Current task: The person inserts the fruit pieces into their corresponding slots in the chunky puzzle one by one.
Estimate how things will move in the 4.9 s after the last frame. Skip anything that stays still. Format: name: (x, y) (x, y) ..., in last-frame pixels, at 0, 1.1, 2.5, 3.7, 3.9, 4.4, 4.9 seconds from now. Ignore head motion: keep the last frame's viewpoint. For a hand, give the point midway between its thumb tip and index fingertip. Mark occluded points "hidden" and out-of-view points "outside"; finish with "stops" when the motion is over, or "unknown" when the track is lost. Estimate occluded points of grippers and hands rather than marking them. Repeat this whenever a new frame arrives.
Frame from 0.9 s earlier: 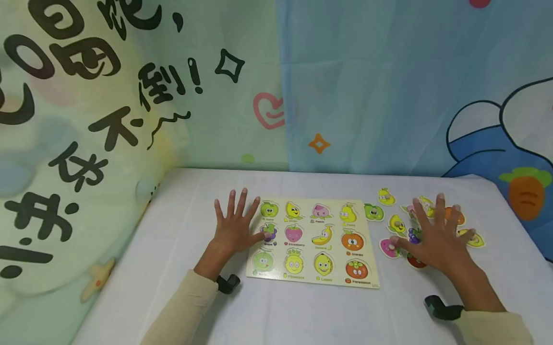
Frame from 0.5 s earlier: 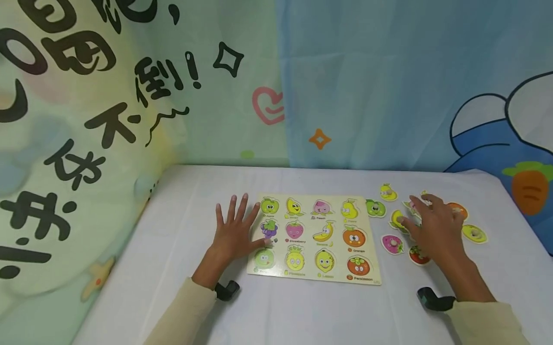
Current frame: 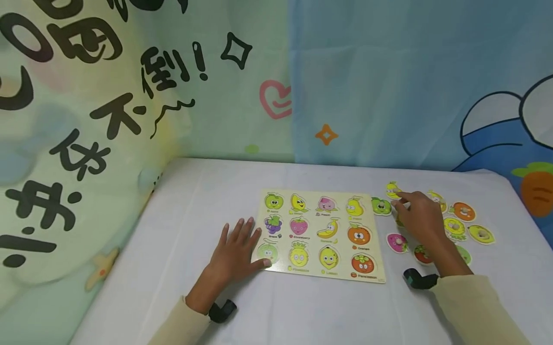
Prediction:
green apple puzzle piece: (381, 206) (374, 194) (284, 195) (272, 199) stops
right hand: (402, 197) (385, 192) (297, 193) (286, 196) (286, 196) stops

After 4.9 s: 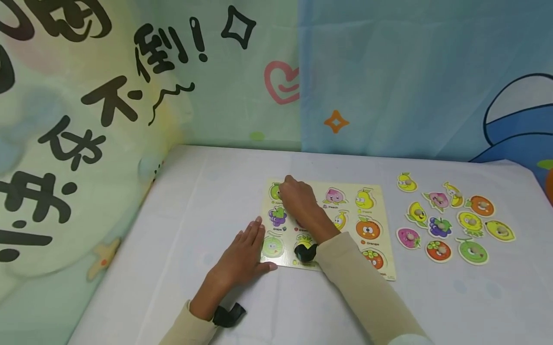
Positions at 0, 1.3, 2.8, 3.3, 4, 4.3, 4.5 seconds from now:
yellow mango puzzle piece: (416, 214) (416, 214) (409, 198) (388, 192) (342, 190) (325, 191) (318, 191)
right hand: (293, 192) (368, 181) (418, 197) (399, 189) (355, 188) (338, 191) (331, 191)

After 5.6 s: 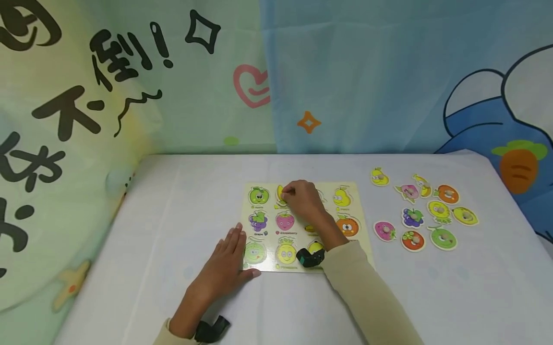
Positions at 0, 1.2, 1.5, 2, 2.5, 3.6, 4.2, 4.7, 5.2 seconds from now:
pink peach puzzle piece: (408, 192) (408, 192) (408, 192) (408, 192) (408, 192) (408, 192) (407, 191) (405, 191) (395, 180)
right hand: (293, 193) (292, 194) (295, 192) (298, 194) (318, 193) (411, 173) (415, 186) (412, 187) (402, 177)

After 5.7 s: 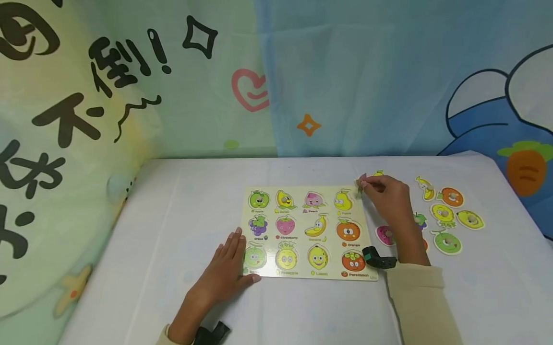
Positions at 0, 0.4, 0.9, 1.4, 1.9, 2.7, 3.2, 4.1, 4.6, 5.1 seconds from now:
pink peach puzzle piece: (361, 182) (338, 186) (325, 192) (319, 194) (314, 197) stops
right hand: (372, 180) (349, 186) (335, 191) (329, 194) (325, 196) (322, 197) (325, 196) (378, 178) (391, 175) (388, 178)

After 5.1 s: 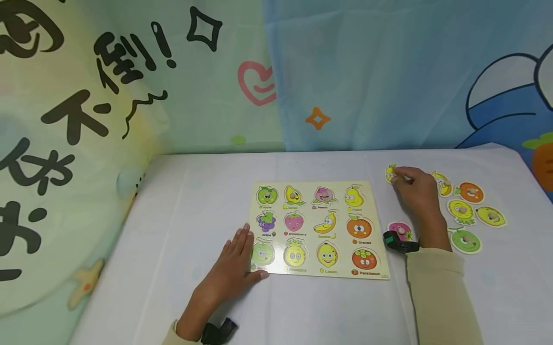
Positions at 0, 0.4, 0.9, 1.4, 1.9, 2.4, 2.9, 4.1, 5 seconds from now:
yellow pear puzzle piece: (392, 174) (391, 179) (383, 180) (374, 183) (364, 188) (354, 195) stops
right hand: (401, 173) (400, 177) (392, 179) (382, 183) (372, 187) (362, 194) (362, 195) (361, 193) (402, 190)

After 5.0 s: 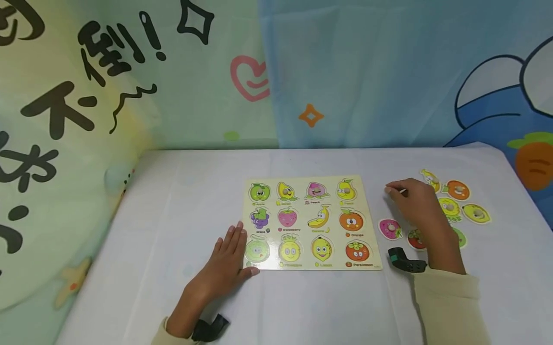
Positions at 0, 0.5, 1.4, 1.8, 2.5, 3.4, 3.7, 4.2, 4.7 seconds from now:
purple grape puzzle piece: hidden (417, 214) (373, 195) (339, 187) (277, 204) (259, 217) stops
right hand: (393, 188) (425, 211) (381, 194) (348, 188) (288, 204) (272, 214) (269, 216) (269, 213) (294, 200)

